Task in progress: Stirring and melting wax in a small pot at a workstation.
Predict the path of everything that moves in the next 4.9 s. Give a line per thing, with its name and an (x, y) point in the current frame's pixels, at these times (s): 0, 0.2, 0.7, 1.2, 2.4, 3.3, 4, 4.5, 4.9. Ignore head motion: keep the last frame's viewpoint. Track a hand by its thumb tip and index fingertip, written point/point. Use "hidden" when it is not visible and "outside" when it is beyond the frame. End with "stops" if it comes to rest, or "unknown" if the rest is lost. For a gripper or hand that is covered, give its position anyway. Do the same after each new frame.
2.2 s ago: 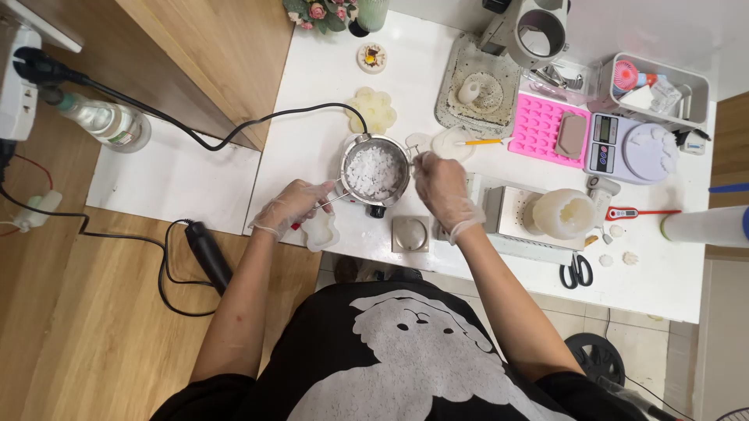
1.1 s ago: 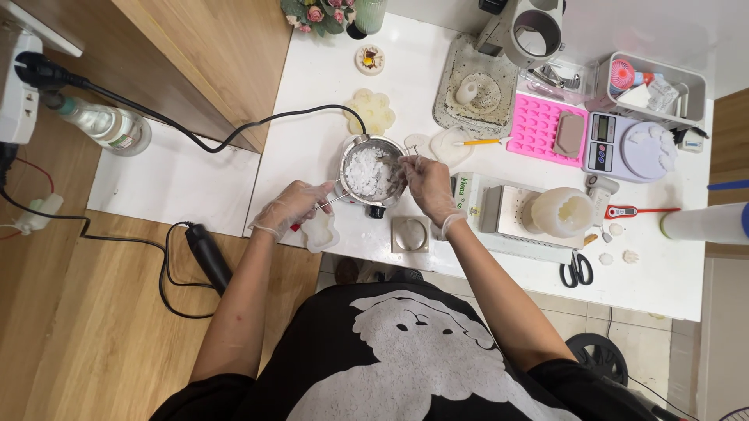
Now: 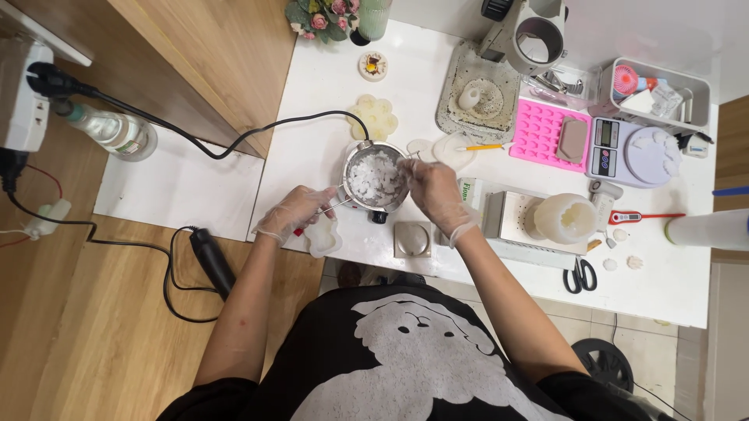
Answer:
thin metal stirring spoon: (397, 173) (401, 174) (408, 172) (400, 182) (398, 178) (393, 181) (384, 196) (403, 178) (391, 183)
right hand: (409, 174)/(401, 165) (407, 173)/(409, 176) (413, 167)/(409, 167) (404, 185)/(409, 190) (408, 180)/(408, 177) (407, 185)/(408, 184) (397, 194)/(401, 194) (411, 177)/(410, 181) (413, 185)/(410, 189)

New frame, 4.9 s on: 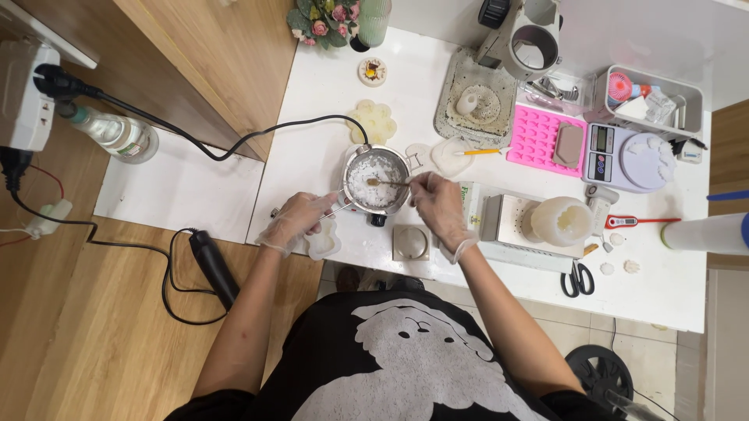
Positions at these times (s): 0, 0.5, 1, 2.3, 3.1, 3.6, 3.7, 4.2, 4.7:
thin metal stirring spoon: (391, 182) (386, 190) (397, 184) (402, 177) (401, 172) (393, 178) (390, 178) (394, 169) (404, 165)
left hand: (336, 194)/(327, 217) (345, 217)/(320, 193) (337, 215)/(323, 199) stops
right hand: (412, 184)/(410, 188) (405, 190)/(406, 192) (415, 184)/(413, 187) (422, 176)/(420, 178) (415, 174)/(416, 172) (408, 195)/(404, 188) (405, 197)/(400, 187) (404, 177)/(402, 175) (413, 174)/(409, 166)

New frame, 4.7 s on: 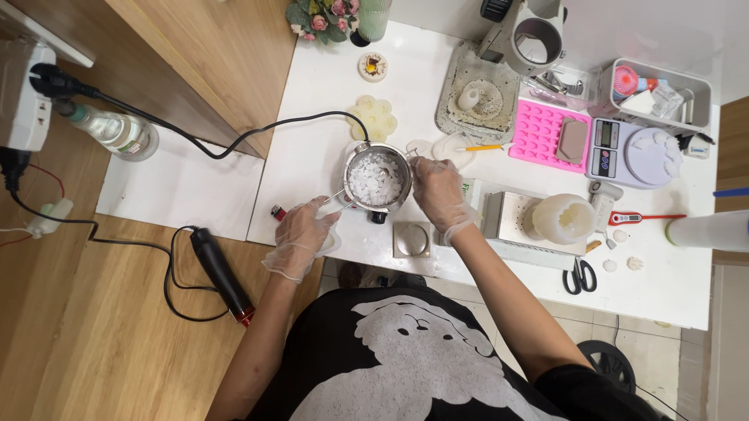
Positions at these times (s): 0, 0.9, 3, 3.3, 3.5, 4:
small steel melting pot with wire handle: (377, 177) (354, 189) stops
thin metal stirring spoon: (407, 165) (392, 186) stops
right hand: (416, 174)/(411, 165) (445, 255)/(462, 227) unknown

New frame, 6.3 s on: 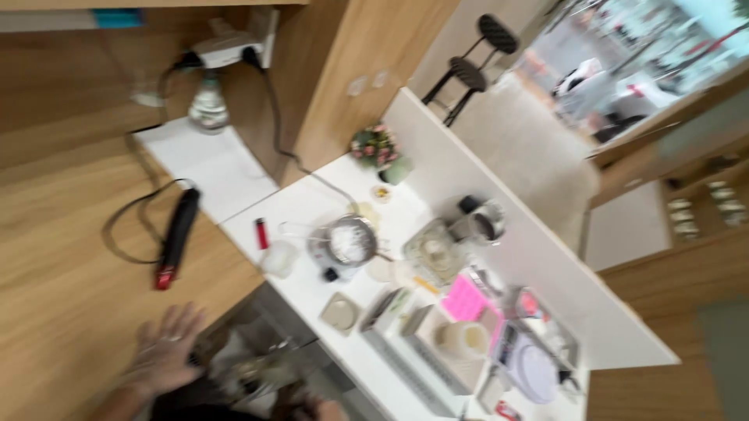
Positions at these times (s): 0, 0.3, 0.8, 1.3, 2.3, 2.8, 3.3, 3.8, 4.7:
thin metal stirring spoon: (380, 255) (380, 255) (380, 255) (359, 244) (351, 267) stops
left hand: (195, 375)/(200, 313) (172, 365)/(181, 301) stops
right hand: outside/(308, 414) (280, 403)/(278, 391) (334, 330)/(332, 329) (363, 247)/(369, 268) (355, 298)/(348, 306) (352, 296)/(346, 307) (349, 295)/(341, 309) (348, 296)/(340, 308) (344, 301)/(342, 315)

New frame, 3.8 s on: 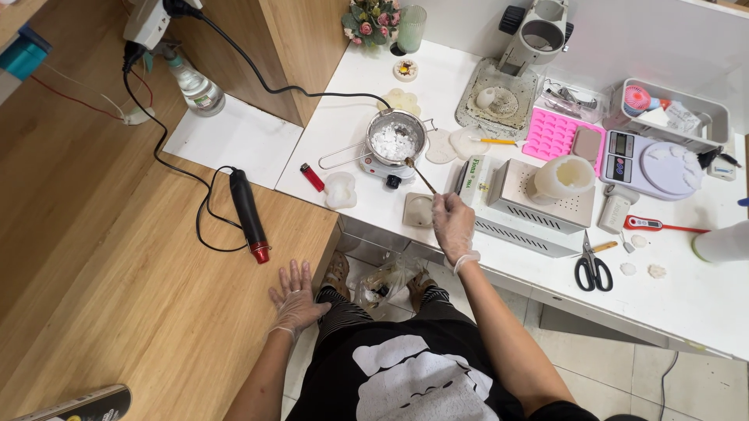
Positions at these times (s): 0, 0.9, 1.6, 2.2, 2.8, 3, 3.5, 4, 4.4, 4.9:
thin metal stirring spoon: (423, 177) (421, 178) (425, 174) (424, 167) (423, 172) (416, 175) (412, 177) (411, 178) (406, 180) (392, 147)
right hand: (438, 194)/(438, 208) (437, 200)/(443, 214) (440, 198)/(446, 211) (438, 194)/(435, 210) (433, 200)/(437, 214) (429, 202)/(432, 214) (426, 207)/(429, 219) (422, 210)/(425, 218) (423, 208)/(426, 216) (425, 142)/(428, 144)

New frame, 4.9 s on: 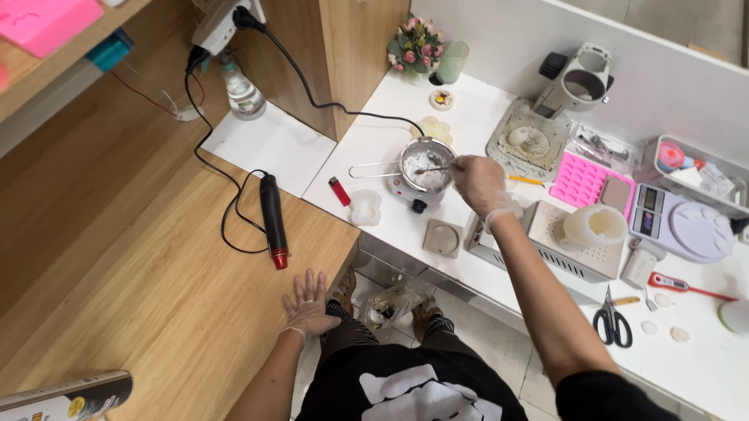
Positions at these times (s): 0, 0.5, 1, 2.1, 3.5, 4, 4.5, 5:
thin metal stirring spoon: (435, 168) (450, 150) (442, 158) (459, 155) (448, 170) (435, 174) (453, 161) (438, 163)
left hand: (342, 321)/(320, 271) (343, 322)/(318, 272) (341, 322)/(319, 272) (309, 295)/(302, 301) (289, 313)/(280, 331) (288, 314)/(280, 332) (289, 314)/(283, 331) (291, 312)/(285, 328)
right hand: (454, 164)/(457, 166) (468, 145)/(468, 146) (456, 152)/(459, 153) (458, 159)/(461, 158) (466, 161)/(458, 162) (461, 166)/(453, 169) (465, 164)/(463, 162) (450, 165)/(448, 164)

